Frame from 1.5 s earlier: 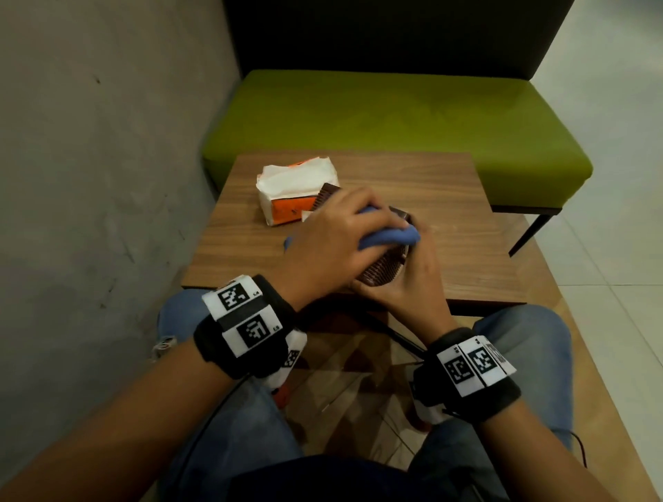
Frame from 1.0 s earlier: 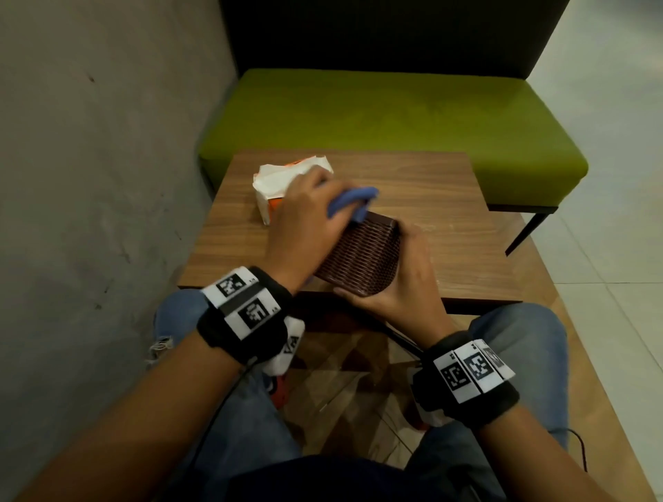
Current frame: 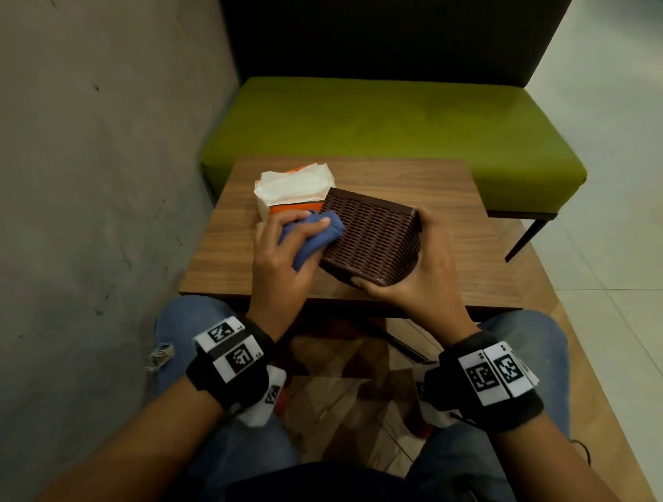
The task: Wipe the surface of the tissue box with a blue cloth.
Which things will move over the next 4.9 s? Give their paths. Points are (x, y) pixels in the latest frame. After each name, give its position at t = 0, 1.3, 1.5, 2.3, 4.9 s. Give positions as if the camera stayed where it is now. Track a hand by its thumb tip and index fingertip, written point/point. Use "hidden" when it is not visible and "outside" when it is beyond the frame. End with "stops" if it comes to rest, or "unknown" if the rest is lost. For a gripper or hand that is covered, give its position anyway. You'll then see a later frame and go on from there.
blue cloth: (314, 234) (349, 201) (336, 211) (318, 211) (346, 188)
brown woven tissue box: (371, 238) (386, 252) (406, 228) (400, 228) (393, 241)
left hand: (322, 244)/(324, 221) (341, 196)/(349, 165) (330, 216)/(332, 199) (319, 209)/(328, 203) (331, 213)/(334, 153)
right hand: (357, 274)/(404, 209) (394, 280)/(420, 210) (442, 248)/(455, 188) (453, 225)/(433, 215) (428, 230)/(407, 237)

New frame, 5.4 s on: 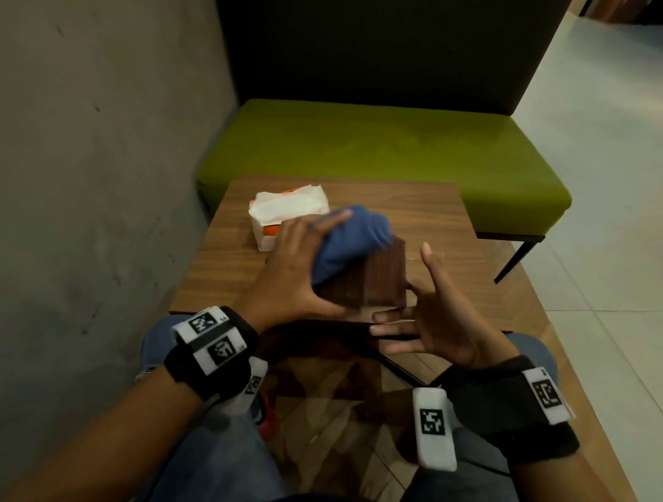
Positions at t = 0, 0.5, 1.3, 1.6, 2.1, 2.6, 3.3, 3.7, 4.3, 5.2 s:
blue cloth: (350, 240) (290, 274) (320, 213) (319, 233) (323, 223) (344, 271) (268, 293) (269, 340) (288, 331) (338, 283)
brown woven tissue box: (368, 277) (349, 277) (360, 277) (359, 280) (361, 281) (362, 297) (364, 314) (383, 320) (375, 272) (390, 288)
brown tissue box lid: hidden (347, 272) (358, 273) (357, 276) (359, 276) (362, 294) (363, 310) (383, 317) (374, 268) (384, 280)
left hand: (354, 311)/(346, 219) (300, 232)/(320, 242) (306, 238)/(313, 215) (299, 255)/(311, 236) (310, 248)/(324, 227) (305, 275)/(336, 262) (318, 256)/(314, 264) (321, 311)/(333, 285) (305, 282)/(318, 286) (344, 297)/(350, 273)
right hand: (423, 245)/(380, 275) (373, 290)/(383, 257) (389, 287)/(391, 253) (389, 289)/(389, 256) (394, 288)/(389, 255) (390, 298)/(381, 268) (411, 308)/(385, 273) (412, 268)/(404, 228) (403, 273)/(419, 256) (412, 278)/(441, 242)

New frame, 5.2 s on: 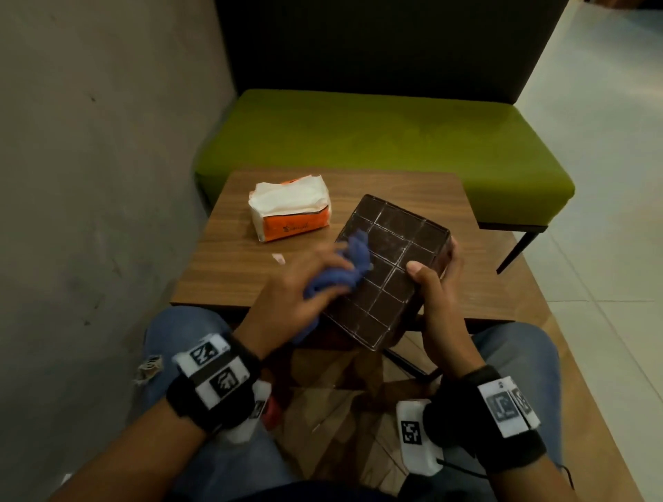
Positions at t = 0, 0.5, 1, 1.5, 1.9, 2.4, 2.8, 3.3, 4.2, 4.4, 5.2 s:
blue cloth: (339, 272) (347, 253) (342, 233) (382, 279) (350, 288) (348, 308) (378, 293) (351, 250) (268, 330) (282, 332) (383, 206)
brown woven tissue box: (392, 277) (384, 278) (376, 289) (384, 290) (386, 293) (388, 283) (377, 272) (371, 283) (368, 325) (360, 278) (371, 239)
brown tissue box lid: (385, 269) (377, 272) (370, 284) (380, 284) (381, 289) (380, 278) (370, 267) (363, 279) (365, 323) (359, 274) (369, 233)
left hand: (346, 286)/(351, 261) (349, 276)/(360, 256) (344, 250)/(355, 233) (366, 302)/(384, 291) (336, 303)/(352, 295) (334, 326)/(349, 316) (357, 309)/(379, 299) (342, 270)/(354, 256) (328, 301)/(338, 270) (313, 266)/(323, 270) (383, 251)/(404, 210)
right hand: (413, 266)/(443, 230) (397, 265)/(429, 231) (400, 274)/(423, 237) (403, 270)/(423, 236) (411, 273)/(428, 239) (412, 266)/(430, 237) (394, 261)/(415, 234) (387, 264)/(409, 235) (389, 276)/(381, 225) (420, 267)/(443, 235) (394, 234)/(422, 211)

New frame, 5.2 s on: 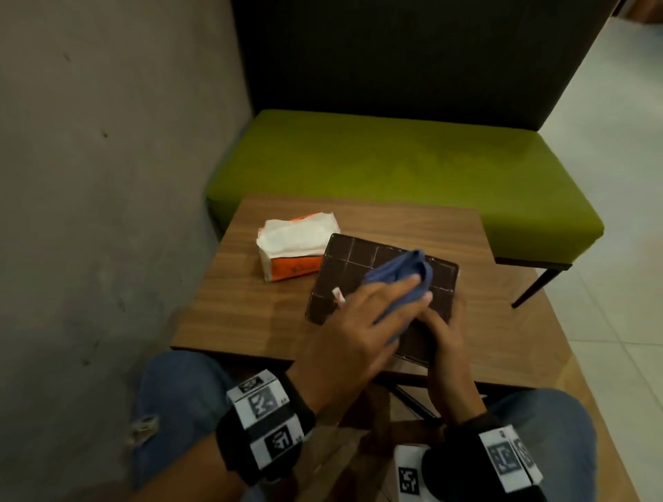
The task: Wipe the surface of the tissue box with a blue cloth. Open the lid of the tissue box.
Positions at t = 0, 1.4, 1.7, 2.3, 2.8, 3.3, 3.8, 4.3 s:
blue cloth: (399, 277) (384, 260) (357, 248) (391, 264) (328, 287) (256, 304) (285, 296) (269, 305)
brown woven tissue box: (383, 302) (403, 281) (405, 299) (400, 312) (402, 314) (410, 319) (418, 315) (418, 315)
brown tissue box lid: (381, 295) (397, 260) (405, 280) (370, 313) (376, 315) (411, 297) (420, 296) (420, 296)
left hand: (396, 328)/(422, 287) (389, 297)/(390, 259) (343, 257)/(356, 229) (385, 262)/(394, 244) (326, 260)/(335, 265) (270, 276)/(266, 258) (288, 296)/(302, 266) (251, 304)/(240, 302)
right hand: (409, 305)/(440, 271) (415, 280)/(468, 273) (427, 301)/(468, 270) (381, 337)/(424, 266) (409, 326)/(448, 273) (456, 299)/(442, 294) (315, 311)/(322, 290) (295, 281)/(293, 277)

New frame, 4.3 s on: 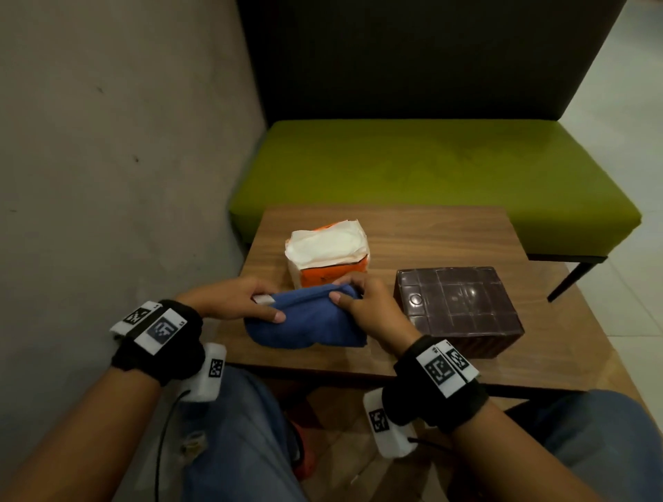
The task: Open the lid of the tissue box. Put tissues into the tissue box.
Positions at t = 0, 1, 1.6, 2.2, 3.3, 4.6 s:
blue cloth: (307, 318) (301, 320) (317, 331) stops
brown woven tissue box: (458, 319) (458, 319) (448, 323) (435, 327) (438, 340) (450, 309)
brown tissue box lid: (457, 301) (457, 301) (443, 302) (428, 307) (440, 308) (429, 250)
left hand: (290, 318)/(277, 316) (340, 318)/(339, 292) (425, 344)/(422, 261) (406, 346)/(411, 265) (411, 345)/(409, 284) (394, 226)/(395, 233)
right hand: (330, 292)/(327, 289) (334, 340)/(339, 315) (466, 350)/(448, 260) (450, 349)/(425, 267) (448, 353)/(489, 281) (482, 336)/(475, 291)

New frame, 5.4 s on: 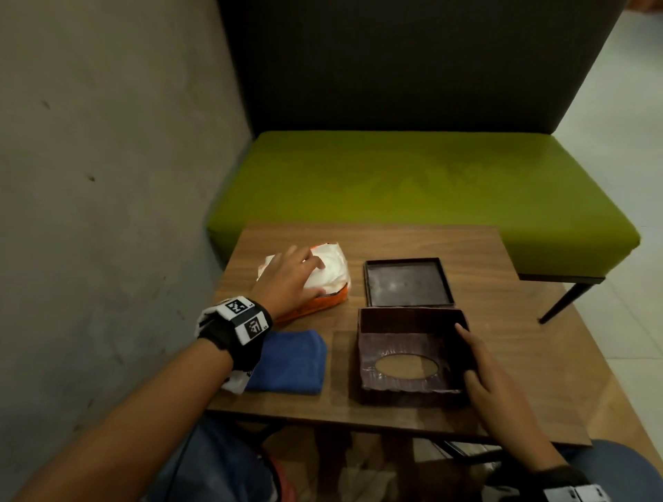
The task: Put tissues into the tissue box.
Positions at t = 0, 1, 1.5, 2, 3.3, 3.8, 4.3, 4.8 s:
stack of white tissues: (316, 267) (292, 244) (351, 389) (370, 416) (393, 387) (426, 354) (418, 358) (391, 354)
left hand: (326, 291)/(321, 267) (280, 234)/(280, 234) (319, 324)/(345, 323) (363, 341)/(350, 314) (346, 348)/(352, 326) (381, 319)/(370, 311) (380, 332)/(381, 311) (384, 324)/(377, 333)
right hand: (464, 369)/(454, 322) (449, 349)/(471, 296) (359, 343)/(349, 332) (376, 353)/(377, 332) (436, 349)/(435, 327) (475, 331)/(475, 306) (452, 348)/(445, 314) (390, 351)/(394, 332)

